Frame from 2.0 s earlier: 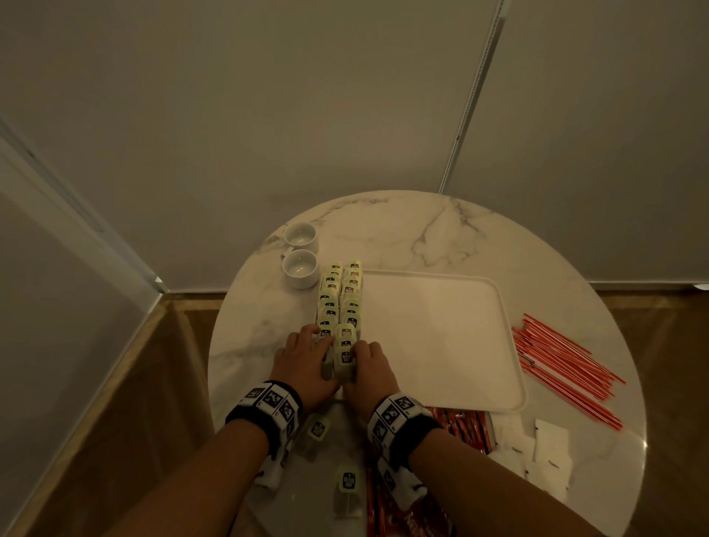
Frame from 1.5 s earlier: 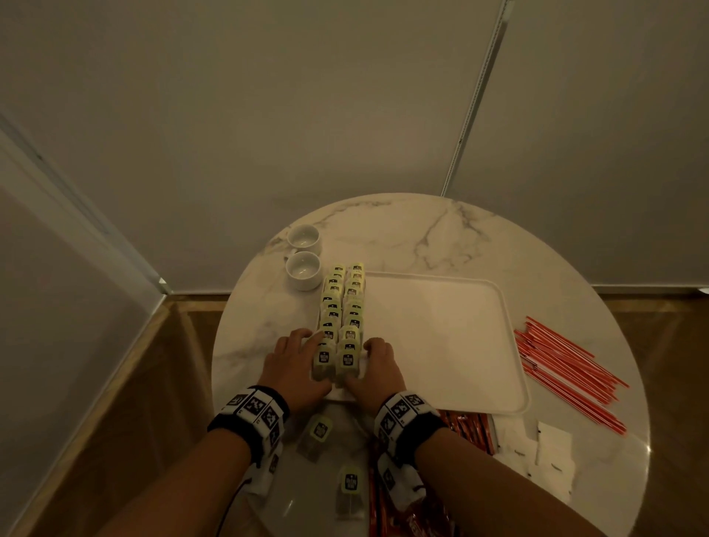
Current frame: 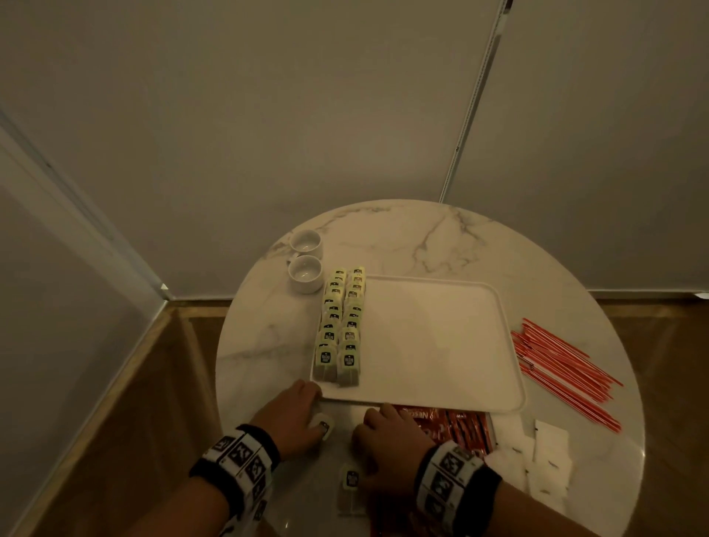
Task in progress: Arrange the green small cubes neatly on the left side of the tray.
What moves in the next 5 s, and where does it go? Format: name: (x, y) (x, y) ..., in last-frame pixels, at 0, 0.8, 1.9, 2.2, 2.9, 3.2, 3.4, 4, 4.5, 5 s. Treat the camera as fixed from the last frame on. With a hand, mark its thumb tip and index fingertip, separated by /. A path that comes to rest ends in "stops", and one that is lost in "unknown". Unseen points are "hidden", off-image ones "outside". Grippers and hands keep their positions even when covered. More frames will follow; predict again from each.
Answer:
small green cube packet: (321, 428) (323, 435) (331, 374) (332, 372) (333, 361) (334, 351) (332, 350) (330, 349) (330, 354) (326, 366)
small green cube packet: (351, 487) (346, 479) (350, 373) (353, 372) (345, 379) stops
left hand: (331, 421)/(324, 390) (330, 439)/(327, 414) (320, 367)/(326, 349) (315, 365)/(323, 358) (319, 353)/(323, 352) (321, 351)/(328, 353) (318, 348)/(324, 348) (321, 349)/(330, 350) (324, 352)/(330, 354) (320, 361)/(322, 363)
right hand: (356, 473)/(356, 431) (348, 495)/(346, 447) (352, 376)/(358, 362) (352, 377)/(359, 359) (341, 354)/(346, 357) (346, 340)/(348, 345) (342, 341)/(344, 345) (340, 344)/(339, 349) (334, 348)/(336, 348) (352, 379)/(366, 368)

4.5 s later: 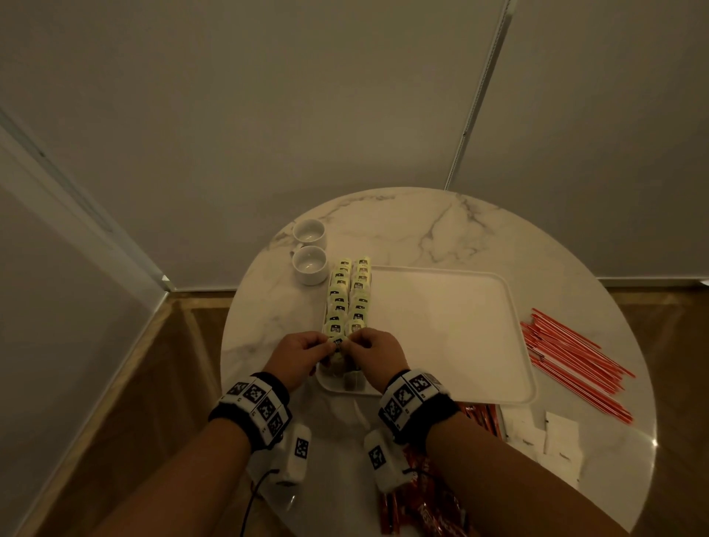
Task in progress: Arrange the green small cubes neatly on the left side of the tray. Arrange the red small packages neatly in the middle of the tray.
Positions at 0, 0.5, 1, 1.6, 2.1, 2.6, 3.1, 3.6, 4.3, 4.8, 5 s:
small green cube packet: (337, 348) (332, 359) (335, 363) stops
red Nescafe sachet: (418, 408) (418, 408) (418, 408) (418, 408) (418, 408) (418, 408) (418, 408) (418, 408) (418, 408) (405, 394) (399, 389)
left hand: (331, 345)/(336, 348) (326, 354)/(329, 356) (329, 354)/(330, 355) (330, 364)/(339, 349) (348, 374)/(324, 356) (342, 360)/(325, 324) (342, 343)/(333, 309) (343, 339)/(333, 309) (357, 408)/(359, 393) (396, 422)/(395, 404) (391, 374)/(391, 382)
right hand: (341, 342)/(343, 341) (360, 373)/(373, 361) (354, 377)/(373, 363) (350, 376)/(370, 366) (349, 372)/(371, 365) (357, 361)/(374, 344) (357, 348)/(363, 335) (366, 341)/(373, 326) (396, 453)/(404, 422) (393, 423)/(391, 402) (405, 394)/(404, 387)

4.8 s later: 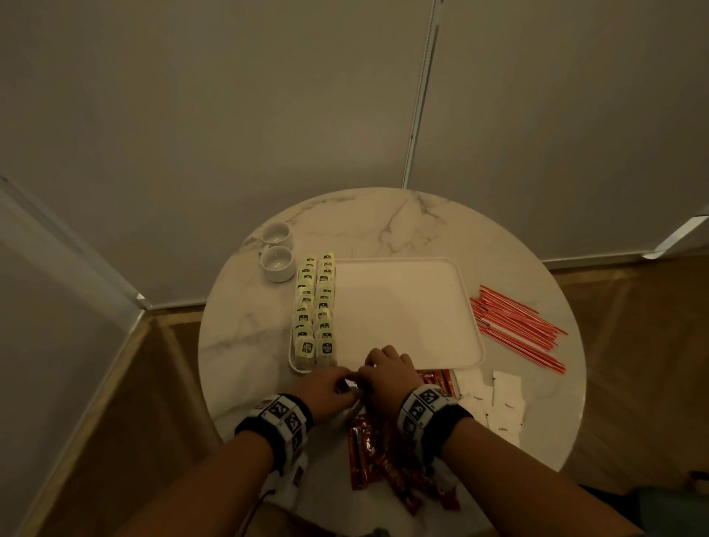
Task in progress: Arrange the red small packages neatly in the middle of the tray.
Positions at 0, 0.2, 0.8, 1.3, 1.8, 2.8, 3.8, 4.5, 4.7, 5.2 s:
red Nescafe sachet: (366, 366) (361, 362) (376, 340) (364, 342) (360, 357) (369, 356) stops
red Nescafe sachet: hidden hidden (381, 371) (381, 371) (381, 371) (384, 372) (361, 331) (363, 346) (360, 346) (359, 352)
left hand: (360, 390)/(359, 377) (351, 349)/(353, 357) (360, 336)/(364, 338) (349, 352)/(347, 365) (354, 367)/(353, 356) (369, 358)/(369, 348) (342, 328)/(348, 334) (358, 366)/(363, 357) (364, 371)/(368, 362) (363, 382)/(366, 371)
right hand: (358, 392)/(356, 376) (366, 365)/(366, 361) (380, 338)/(380, 339) (378, 333)/(377, 336) (373, 354)/(370, 355) (390, 365)/(395, 362) (378, 327)/(370, 330) (381, 338)/(375, 339) (374, 337)/(369, 339) (370, 345)/(369, 349)

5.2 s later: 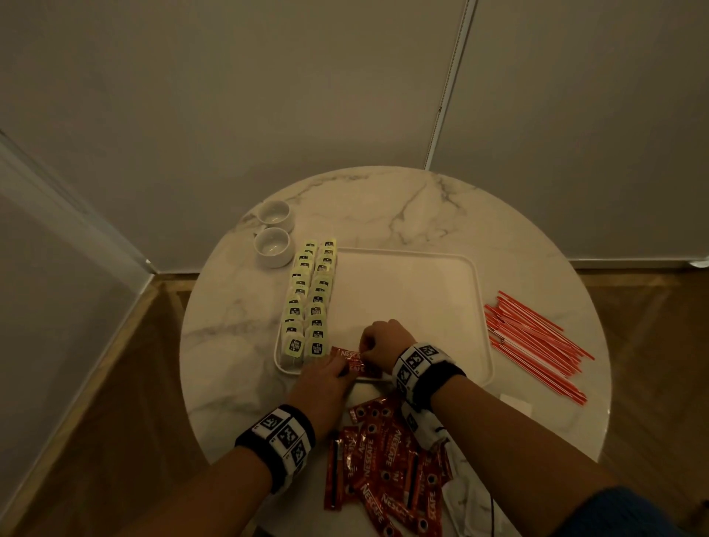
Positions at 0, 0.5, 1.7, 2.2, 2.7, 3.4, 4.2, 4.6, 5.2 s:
red Nescafe sachet: hidden hidden hidden (365, 380) (360, 345) (359, 334) (353, 339) stops
left hand: (352, 391)/(357, 378) (354, 388)/(361, 367) (354, 418)/(346, 415) (354, 389)/(358, 376) (335, 336)/(340, 338) (340, 370)/(347, 357) (348, 380)/(356, 360) (347, 382)/(354, 363) (342, 384)/(346, 383)
right hand: (365, 350)/(364, 353) (360, 351)/(352, 354) (365, 403)/(360, 396) (376, 411)/(376, 406) (388, 341)/(381, 339) (383, 332)/(377, 331) (367, 336)/(364, 336) (364, 337)/(363, 336) (374, 438)/(363, 421)

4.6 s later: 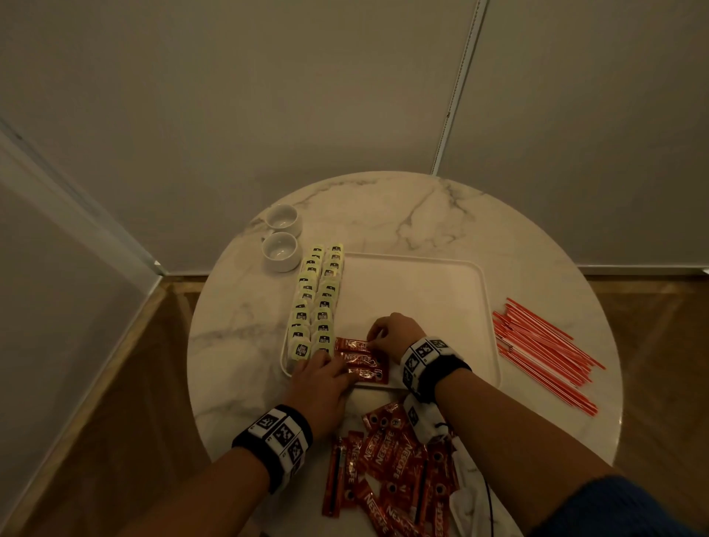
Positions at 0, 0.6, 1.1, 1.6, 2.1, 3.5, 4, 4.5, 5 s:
red Nescafe sachet: (384, 415) hidden hidden (374, 378) (372, 352) (359, 331) (358, 333) stops
left hand: (353, 388)/(360, 369) (348, 390)/(352, 389) (366, 401)/(369, 396) (370, 376)/(372, 391) (358, 352)/(369, 358) (369, 364)/(375, 349) (370, 382)/(377, 358) (363, 381)/(374, 358) (362, 392)/(369, 389)
right hand: (370, 342)/(370, 342) (380, 446)/(369, 428) (384, 427)/(380, 415) (383, 368)/(375, 368) (392, 349)/(382, 353) (375, 323)/(369, 324) (374, 330)/(368, 331) (376, 322)/(373, 319) (378, 416)/(376, 399)

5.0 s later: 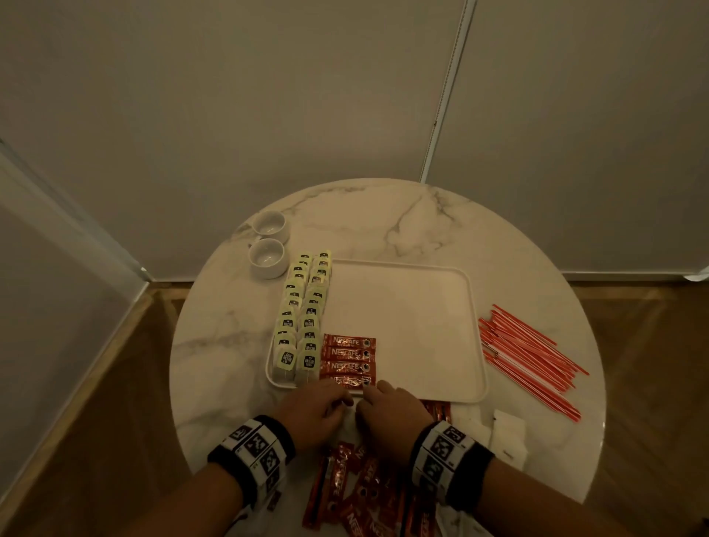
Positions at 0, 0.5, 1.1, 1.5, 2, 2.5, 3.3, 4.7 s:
red Nescafe sachet: hidden hidden (356, 385) (362, 348) (354, 337) (352, 321) (354, 327) (351, 328)
left hand: (348, 401)/(354, 397) (352, 403)/(350, 405) (360, 397)/(362, 390) (346, 354)/(352, 350) (354, 342)/(356, 338) (328, 325)/(337, 318) (340, 316)/(339, 302) (332, 331)/(343, 315)
right hand: (363, 425)/(362, 408) (363, 416)/(363, 395) (348, 404)/(358, 394) (356, 359)/(358, 338) (361, 339)/(358, 344) (368, 322)/(356, 317) (374, 308)/(356, 307) (366, 323)/(363, 321)

